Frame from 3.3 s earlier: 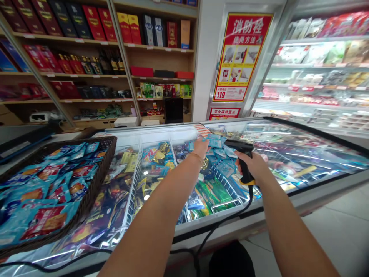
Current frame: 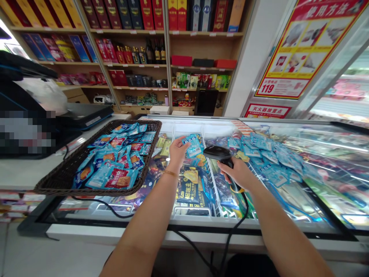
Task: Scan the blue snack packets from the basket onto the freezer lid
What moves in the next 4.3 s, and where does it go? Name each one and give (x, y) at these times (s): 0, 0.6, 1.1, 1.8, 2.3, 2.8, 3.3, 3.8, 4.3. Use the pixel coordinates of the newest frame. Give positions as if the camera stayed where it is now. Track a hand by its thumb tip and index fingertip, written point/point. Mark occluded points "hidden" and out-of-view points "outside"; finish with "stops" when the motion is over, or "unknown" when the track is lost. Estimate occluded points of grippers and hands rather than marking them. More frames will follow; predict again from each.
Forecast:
black and yellow barcode scanner: (223, 158) (222, 159) (286, 155) (297, 157) (241, 144) (236, 151) (238, 150) (233, 154) (224, 155)
blue snack packet: (193, 145) (193, 145) (233, 139) hidden hidden hidden hidden hidden hidden
blue snack packet: hidden hidden hidden hidden hidden hidden (203, 144) (198, 159) (194, 136)
left hand: (192, 142)/(187, 137) (191, 142)/(186, 136) (228, 137)/(222, 137) (239, 132)/(238, 127) (142, 126)/(141, 125) (136, 128)/(136, 129) (202, 147)/(201, 145) (197, 160)/(188, 152) (196, 140)/(195, 140)
right hand: (217, 164)/(223, 169) (215, 165)/(221, 171) (273, 154)/(278, 161) (283, 155)/(287, 164) (232, 144)/(235, 147) (226, 154)/(232, 158) (229, 152)/(234, 154) (224, 155)/(230, 159) (217, 159)/(222, 164)

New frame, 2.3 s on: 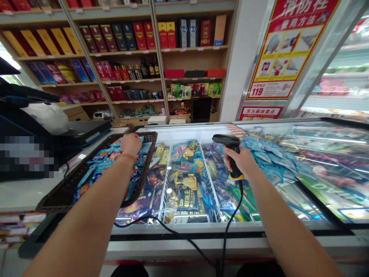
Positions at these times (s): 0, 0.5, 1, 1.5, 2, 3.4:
black and yellow barcode scanner: (231, 148) (228, 155) (229, 154) (225, 158) (217, 160) (261, 144)
blue snack packet: hidden hidden (197, 151) (194, 165) (189, 144) hidden
left hand: (139, 138)/(138, 138) (134, 141)/(134, 142) (196, 154)/(195, 152) (194, 166)/(183, 160) (190, 147)/(190, 147) unknown
right hand: (222, 149)/(226, 152) (219, 159)/(225, 162) (221, 157)/(226, 158) (217, 160)/(223, 163) (210, 165)/(215, 169) (253, 143)/(256, 148)

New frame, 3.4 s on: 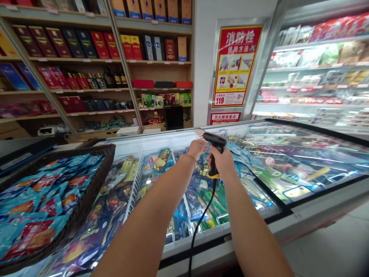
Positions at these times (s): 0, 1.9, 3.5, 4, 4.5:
black and yellow barcode scanner: (215, 146) (189, 162) (187, 163) (245, 147) (242, 149)
blue snack packet: hidden (150, 171) (165, 164) (213, 144) hidden
right hand: (208, 146)/(212, 150) (182, 165)/(188, 167) (181, 170)/(186, 171) (238, 146)/(241, 150) (235, 147)/(238, 151)

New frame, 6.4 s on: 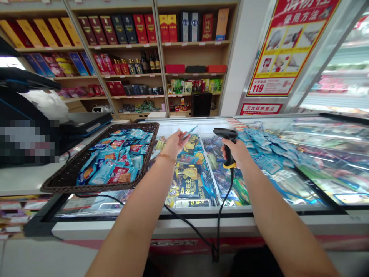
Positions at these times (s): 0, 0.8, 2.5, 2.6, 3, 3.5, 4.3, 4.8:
black and yellow barcode scanner: (227, 141) (219, 145) (263, 132) (269, 132) (266, 135) (231, 144) (232, 146) (227, 146)
blue snack packet: (161, 135) (187, 137) hidden (249, 131) hidden hidden hidden hidden
blue snack packet: hidden hidden hidden hidden hidden (143, 136) (165, 114) (194, 142)
right hand: (222, 140)/(225, 144) (210, 145)/(215, 149) (255, 131)/(257, 137) (263, 130)/(264, 136) (258, 133)/(260, 139) (223, 147)/(228, 149) (224, 147)/(227, 149) (220, 150)/(225, 151)

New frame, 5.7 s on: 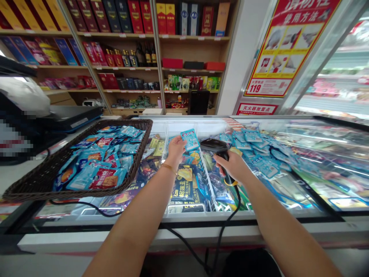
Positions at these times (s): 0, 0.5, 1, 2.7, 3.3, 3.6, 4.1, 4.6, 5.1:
black and yellow barcode scanner: (219, 152) (246, 139) (272, 137) (228, 146) (221, 155) (219, 154) (218, 154) (259, 142) (303, 140)
blue snack packet: (190, 139) (222, 133) hidden hidden hidden hidden hidden hidden hidden
blue snack packet: hidden hidden hidden (160, 122) (183, 141) (184, 138) (186, 138) (222, 129) (270, 136)
left hand: (189, 141)/(186, 137) (224, 134)/(219, 130) (249, 129)/(245, 125) (158, 109)/(163, 116) (189, 137)/(184, 139) (185, 134)/(183, 137) (185, 134)/(185, 136) (222, 129)/(222, 128) (263, 130)/(260, 125)
right hand: (214, 156)/(218, 162) (239, 139)/(240, 143) (266, 135)/(263, 139) (220, 144)/(223, 146) (216, 159)/(217, 160) (213, 161)/(216, 163) (212, 161)/(216, 166) (250, 140)/(250, 144) (292, 138)/(296, 141)

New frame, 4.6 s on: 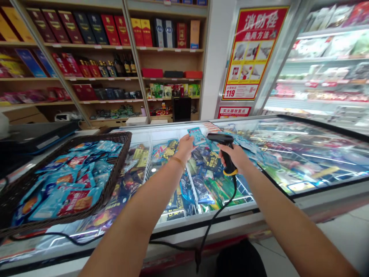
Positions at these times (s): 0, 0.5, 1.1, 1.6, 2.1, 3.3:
black and yellow barcode scanner: (225, 146) (260, 141) (224, 147) (201, 157) (202, 157) (199, 160)
blue snack packet: (197, 136) (239, 138) hidden hidden hidden hidden
blue snack packet: (108, 145) (108, 145) (108, 145) hidden hidden (171, 150)
left hand: (197, 136)/(196, 135) (232, 133)/(230, 129) (180, 137)/(179, 134) unknown
right hand: (218, 145)/(219, 148) (253, 139)/(256, 142) (218, 146)/(218, 148) (194, 157)/(196, 159) (195, 157)/(197, 160) (191, 161)/(196, 162)

